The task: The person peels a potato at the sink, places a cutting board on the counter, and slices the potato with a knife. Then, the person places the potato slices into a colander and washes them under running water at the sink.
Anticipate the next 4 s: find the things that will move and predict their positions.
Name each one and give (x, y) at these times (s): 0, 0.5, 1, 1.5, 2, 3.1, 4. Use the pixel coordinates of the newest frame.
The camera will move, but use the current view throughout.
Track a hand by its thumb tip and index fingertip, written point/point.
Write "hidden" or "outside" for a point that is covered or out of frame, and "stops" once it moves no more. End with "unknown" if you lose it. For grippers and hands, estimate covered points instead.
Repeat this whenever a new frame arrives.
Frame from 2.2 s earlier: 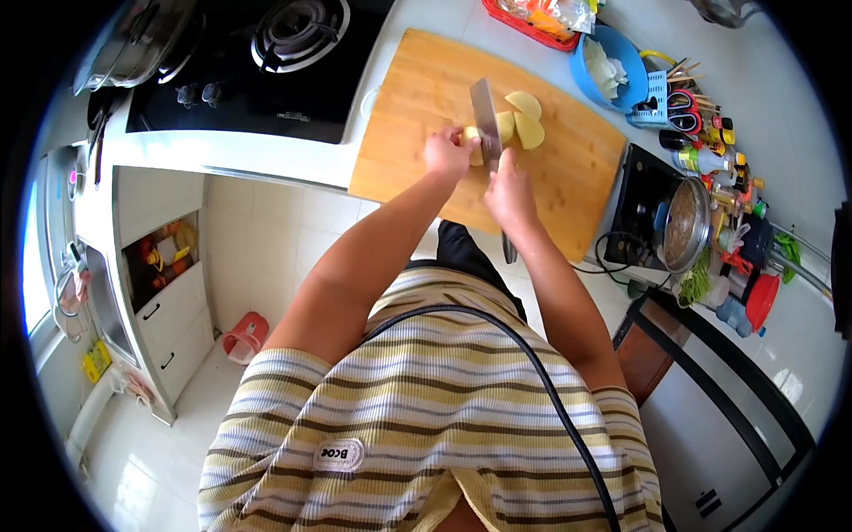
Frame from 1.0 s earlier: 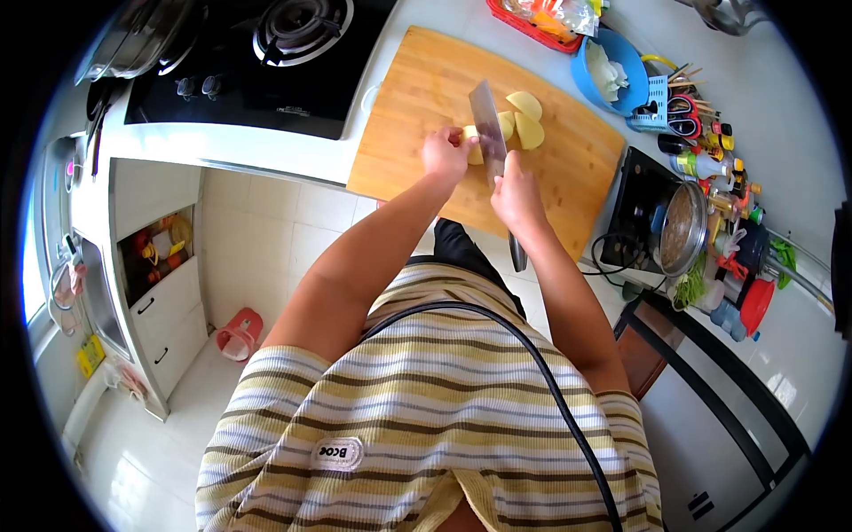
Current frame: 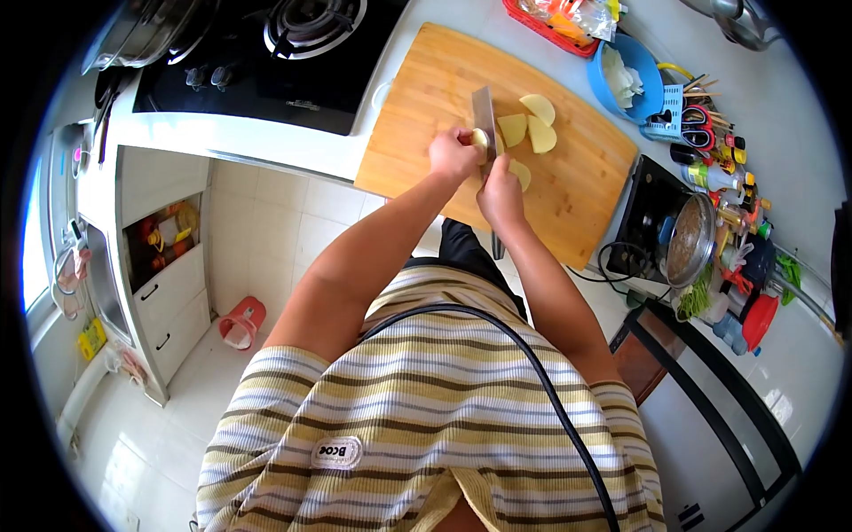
right hand: (488, 183)/(499, 159) (490, 180)/(498, 162) (504, 174)/(512, 163) (503, 183)/(509, 170) (494, 178)/(502, 162) (503, 172)/(510, 163) (487, 168)/(493, 157)

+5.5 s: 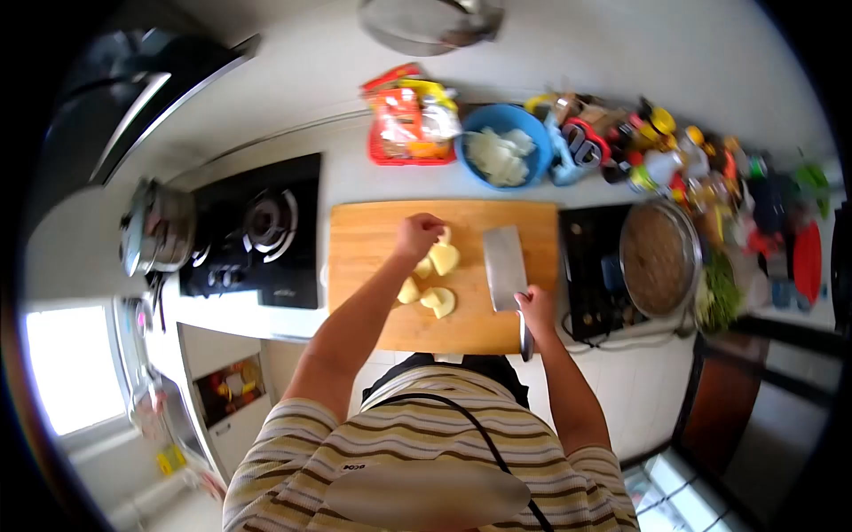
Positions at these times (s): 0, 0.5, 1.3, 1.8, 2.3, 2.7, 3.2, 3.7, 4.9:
perforated steel colander: hidden hidden hidden hidden hidden (534, 279) (534, 279) (538, 268) (408, 400)
white cabinet door: hidden hidden hidden (497, 323) (532, 363) (567, 381) (574, 370) (574, 370) (533, 368)
left hand: (438, 230)/(440, 226) (370, 295)/(369, 288) (371, 334)/(373, 323) (425, 369)/(429, 367) (493, 386)/(496, 382) (518, 325)/(518, 311) (526, 257)/(513, 245) (524, 251)/(521, 245) (380, 435)/(383, 438)
right hand: (517, 295)/(525, 300) (499, 275)/(509, 272) (458, 366)/(460, 365) (454, 343)/(466, 325) (498, 417)/(514, 411) (570, 418)/(577, 414) (467, 386)/(469, 385) (481, 368)/(481, 365) (520, 407)/(519, 412)

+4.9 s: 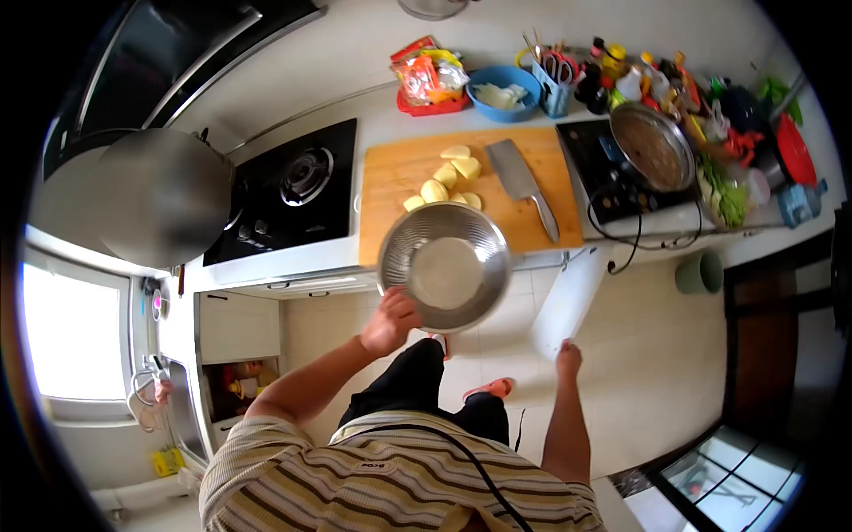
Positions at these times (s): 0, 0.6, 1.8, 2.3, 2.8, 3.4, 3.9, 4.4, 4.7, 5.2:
steel cleaver: (513, 170) (512, 170) (466, 137) (400, 142) (510, 204) (449, 195) (428, 141) (399, 140) (517, 152) (539, 159)
perforated steel colander: (445, 266) (381, 155) stops
white cabinet door: (570, 299) (497, 264) hidden hidden hidden hidden hidden hidden hidden hidden
peeled potato chunk: (434, 193) (434, 193) (434, 193) (434, 193) (434, 193) (440, 186) (418, 139) (380, 150) stops
bunch of potato slices: (458, 165) (458, 165) (459, 131) (384, 143) (383, 157) (383, 157) (383, 157) hidden hidden hidden
left hand: (412, 323)/(416, 325) (367, 191)/(368, 190) (479, 138)/(465, 119) (398, 146)/(390, 139) (435, 209)/(433, 176) (454, 204)/(446, 179) (427, 152)/(414, 129) (375, 145)/(372, 139) (475, 167)/(473, 151) (472, 163)/(469, 157)
right hand: (565, 340)/(564, 349) (532, 197)/(544, 191) (476, 170)/(481, 167) (408, 166)/(414, 162) (509, 237)/(510, 241) (425, 233)/(427, 231) (415, 190)/(416, 188) (408, 160)/(409, 164) (526, 181)/(527, 187) (547, 188)/(550, 193)

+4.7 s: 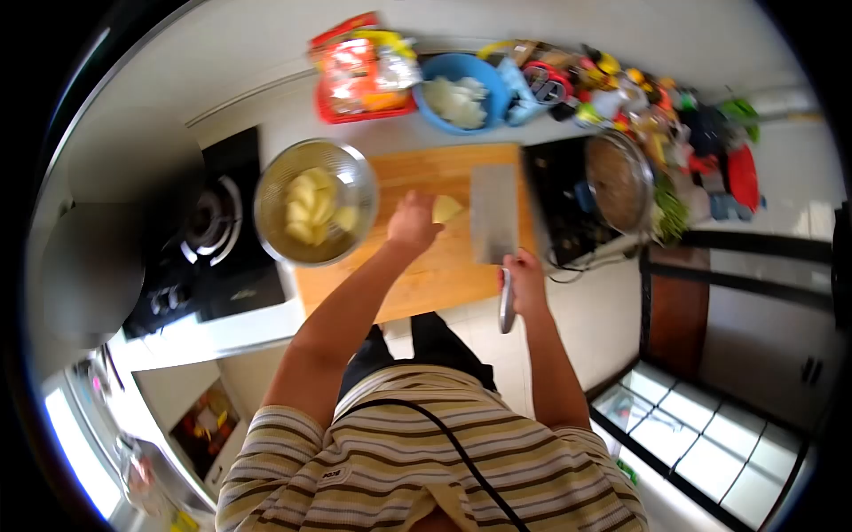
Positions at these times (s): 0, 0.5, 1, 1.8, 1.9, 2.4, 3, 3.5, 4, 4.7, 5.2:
steel cleaver: (494, 215) (515, 219) (486, 196) (440, 193) (420, 195) (298, 287) (161, 491) (113, 458) (104, 444) (154, 466) (171, 479)
perforated steel colander: (315, 202) (315, 202) (315, 202) (315, 202) (314, 203) (271, 286) (207, 501) (177, 491) (176, 463) (168, 472) (167, 474)
peeled potato chunk: (311, 202) (311, 202) (311, 202) (311, 202) (311, 202) (259, 300) (210, 516) (177, 500) (176, 469) (167, 475) (167, 474)
half-round potato slice: (446, 209) (434, 203) (347, 198) (347, 198) (347, 198) (295, 303) (208, 510) (176, 494) (177, 464) hidden hidden
small potato slice: hidden (449, 213) (449, 213) (293, 218) hidden hidden hidden hidden hidden hidden hidden
left hand: (437, 222)/(433, 199) (430, 211)/(423, 199) (416, 205)/(414, 190) (310, 223)/(286, 217) (295, 248)/(281, 260) (267, 361)/(268, 357) (233, 523)/(233, 522) (195, 508)/(194, 506) (189, 477)/(189, 475) (178, 487)/(178, 484) (177, 483)/(178, 483)
right hand: (503, 255)/(504, 263) (523, 257)/(526, 265) (504, 235)/(504, 239) (469, 226)/(472, 232) (454, 227)/(459, 233) (359, 324)/(348, 312) (188, 498)/(184, 494) (127, 460)/(125, 456) (117, 446)/(115, 442) (158, 470)/(158, 467) (168, 474)/(168, 473)

